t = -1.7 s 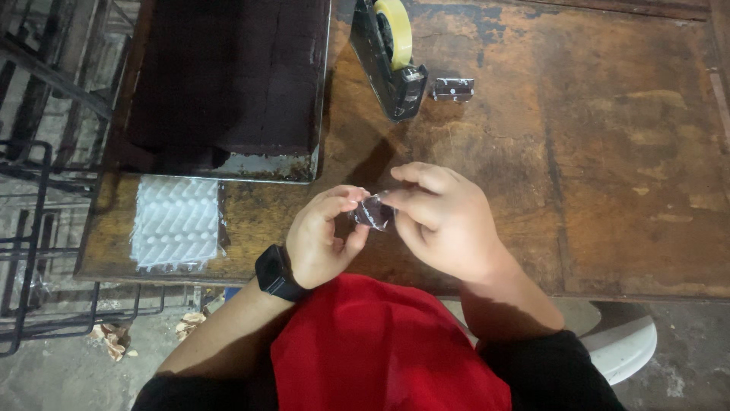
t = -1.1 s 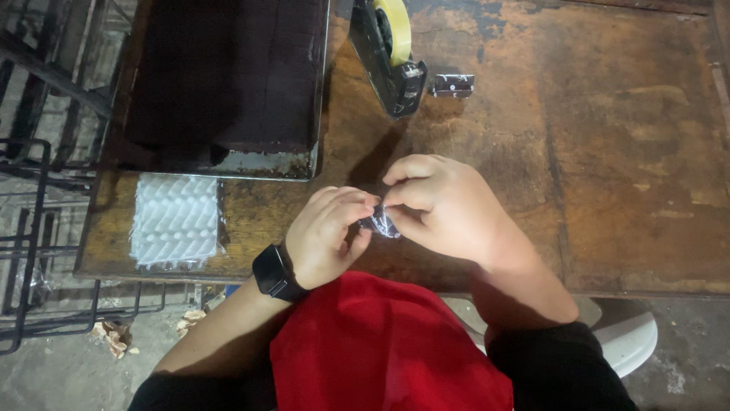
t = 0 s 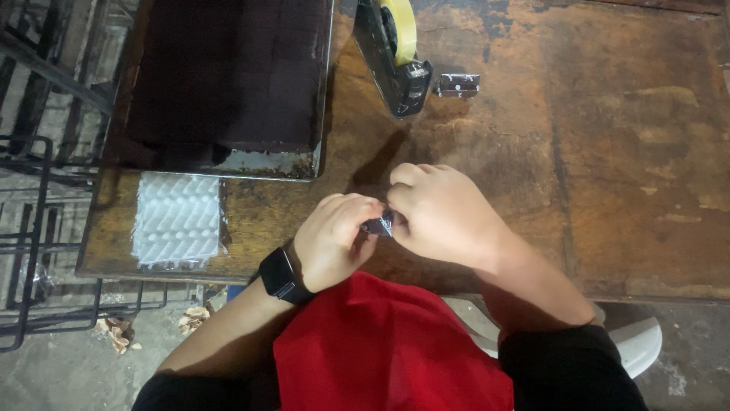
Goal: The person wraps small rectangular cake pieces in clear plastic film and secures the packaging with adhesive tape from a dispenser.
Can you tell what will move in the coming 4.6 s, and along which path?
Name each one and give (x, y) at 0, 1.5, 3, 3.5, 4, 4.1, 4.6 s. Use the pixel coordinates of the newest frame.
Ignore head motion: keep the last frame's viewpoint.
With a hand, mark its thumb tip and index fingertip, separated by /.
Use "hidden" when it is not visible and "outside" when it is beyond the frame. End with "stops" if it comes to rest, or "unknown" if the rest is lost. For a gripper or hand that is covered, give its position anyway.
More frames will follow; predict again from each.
wrapped chocolate cake piece: (380, 224) (364, 219) stops
left hand: (370, 235)/(378, 211) (368, 249)/(365, 258) (367, 250)/(364, 252) (361, 244)/(363, 248) (362, 242)/(362, 247) (363, 244)/(364, 248) (369, 248)/(368, 252)
right hand: (401, 220)/(405, 214) (406, 250)/(414, 233) (389, 240)/(389, 229) (402, 231)/(391, 229) (399, 235)/(398, 234) (397, 234)/(398, 234) (403, 232)/(396, 232)

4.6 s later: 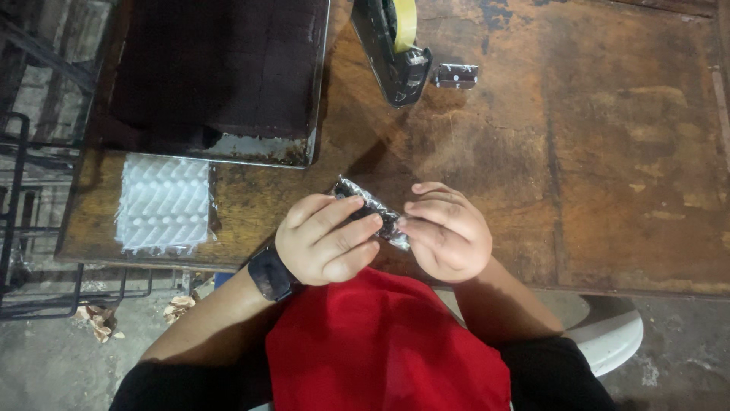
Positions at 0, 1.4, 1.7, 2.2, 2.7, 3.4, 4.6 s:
wrapped chocolate cake piece: (372, 210) (369, 215) (380, 247) (294, 264) (192, 299) (356, 181) (365, 184)
left hand: (372, 239)/(372, 243) (368, 242)/(371, 246) (368, 262)/(365, 268) (303, 276)/(264, 281) (221, 306)/(135, 318) (356, 212)/(339, 181) (364, 209)/(368, 184)
right hand: (407, 224)/(401, 223) (397, 237)/(400, 226) (417, 259)/(420, 254) (594, 216)/(601, 208) (326, 312)/(320, 309) (370, 215)/(379, 188) (375, 207)/(378, 185)

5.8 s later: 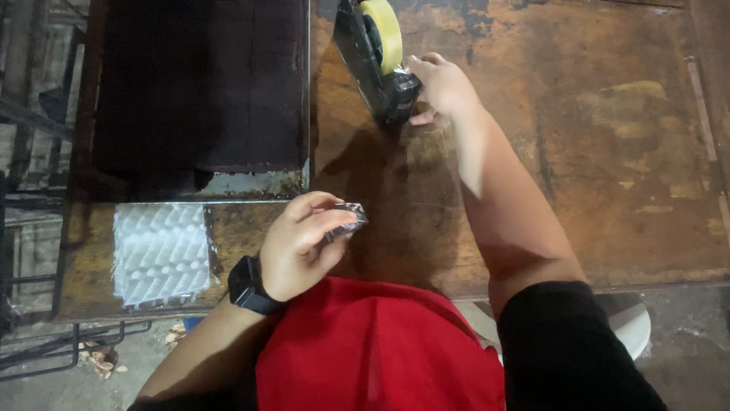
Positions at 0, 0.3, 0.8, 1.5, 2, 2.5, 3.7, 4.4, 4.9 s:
wrapped chocolate cake piece: (348, 219) (339, 211) (336, 202) (340, 210) (338, 213) (357, 226) (451, 104) (434, 99) (434, 99)
clear printed plastic film sheet: hidden hidden hidden hidden hidden hidden hidden (163, 231) (171, 211)
left hand: (342, 238)/(351, 214) (338, 225)/(337, 198) (343, 214)/(337, 185) (348, 221)/(344, 192) (349, 225)/(349, 198) (348, 238)/(345, 213) (315, 231)/(295, 186) (180, 256)/(180, 252) (141, 232)/(139, 231)
right hand: (410, 63)/(407, 68) (418, 76)/(415, 78) (373, 181)/(367, 175) (363, 193)/(360, 190) (357, 211)/(362, 198) (365, 190)/(372, 173) (447, 123)/(458, 95) (462, 109)/(484, 82) (395, 115)/(424, 82)

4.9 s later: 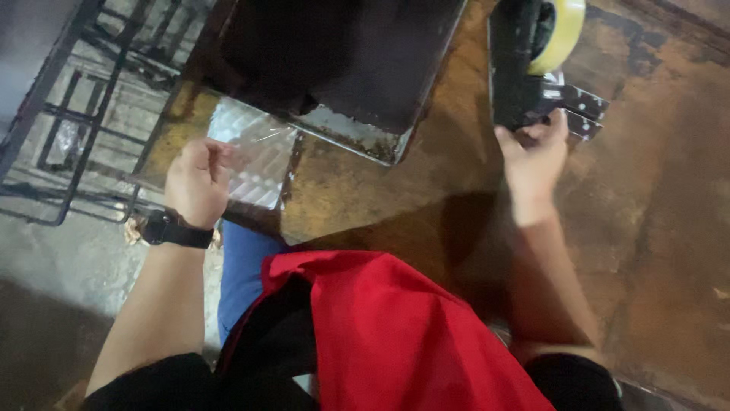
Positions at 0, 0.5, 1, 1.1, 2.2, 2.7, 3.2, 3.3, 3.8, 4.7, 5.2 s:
chocolate cake piece: hidden hidden (378, 125) (378, 127) (438, 212) (431, 212) (434, 213) (434, 213) (427, 209) (436, 211) (439, 214)
clear printed plastic film sheet: (258, 146) (179, 77) (365, 197) (367, 197) (421, 220) (426, 214) (431, 205) (431, 205) (427, 204) (436, 204) (439, 210)
black tape dispenser with yellowish roll: (532, 59) (502, 42) (524, 97) stops
left hand: (226, 156)/(224, 154) (181, 117)/(180, 121) (402, 270)/(389, 235) (392, 270)/(383, 229) (389, 252)/(401, 242) (390, 246)/(397, 240) (415, 231)/(407, 212) (415, 231)/(406, 208) (414, 198)/(405, 189) (403, 227)/(432, 203) (405, 229)/(433, 207)
right hand: (500, 131)/(546, 108) (466, 89)/(518, 63) (384, 147)/(399, 116) (378, 152)/(400, 118) (442, 227)/(456, 202) (441, 229)/(442, 190) (444, 219)/(455, 215) (445, 217)/(454, 216) (440, 212)/(447, 207) (449, 197)/(449, 187) (445, 201)/(447, 191)

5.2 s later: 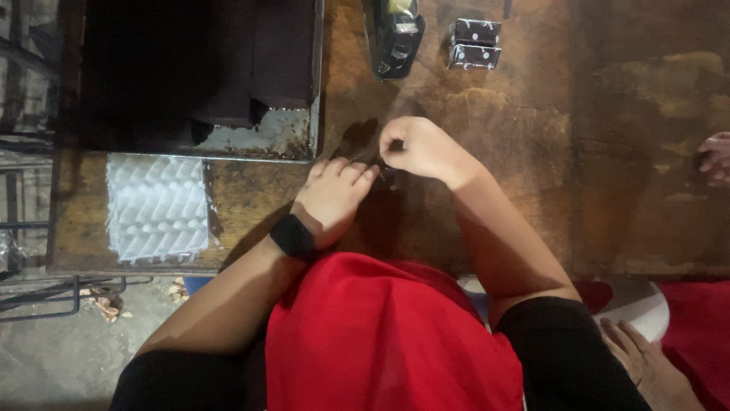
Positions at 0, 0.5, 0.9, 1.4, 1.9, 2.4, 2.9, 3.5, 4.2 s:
chocolate cake piece: (382, 172) (374, 172) (371, 175) (374, 179) (375, 188) (368, 146) (386, 153) (395, 163) (396, 174)
clear printed plastic film sheet: (381, 168) (373, 168) (370, 172) (374, 179) (375, 188) (368, 146) (386, 153) (395, 163) (396, 174)
left hand: (353, 198)/(374, 166) (362, 199)/(373, 171) (361, 175)/(361, 170) (356, 178)/(365, 171) (343, 209)/(362, 181) (362, 174)/(345, 156) (390, 182)/(374, 118) (391, 196)/(379, 157) (386, 208)/(393, 194)
right hand: (384, 156)/(383, 146) (380, 163)/(380, 164) (382, 172)/(380, 166) (392, 185)/(379, 174) (392, 206)/(388, 187) (386, 171)/(396, 168) (405, 173)/(418, 142) (430, 174)/(432, 157) (396, 204)/(400, 183)

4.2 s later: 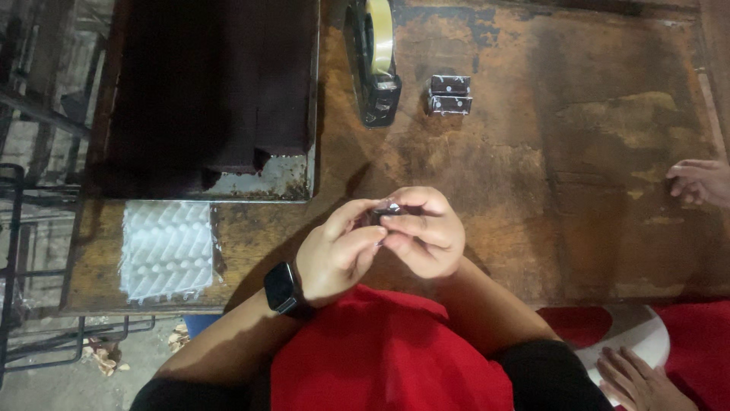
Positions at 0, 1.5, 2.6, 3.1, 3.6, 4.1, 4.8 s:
chocolate cake piece: (382, 213) (359, 202) (355, 210) (355, 210) (359, 217) (371, 222) (352, 200)
clear printed plastic film sheet: (382, 213) (359, 202) (355, 210) (355, 210) (359, 217) (371, 222) (352, 200)
left hand: (376, 245)/(381, 231) (358, 223)/(353, 201) (360, 224)/(351, 190) (361, 225)/(353, 191) (365, 232)/(361, 198) (365, 242)/(356, 209) (353, 226)/(330, 179)
right hand: (384, 240)/(385, 220) (398, 58)/(396, 56) (369, 192)/(364, 182) (358, 213)/(360, 194) (373, 204)/(378, 196) (380, 191)/(377, 180) (349, 227)/(350, 178)

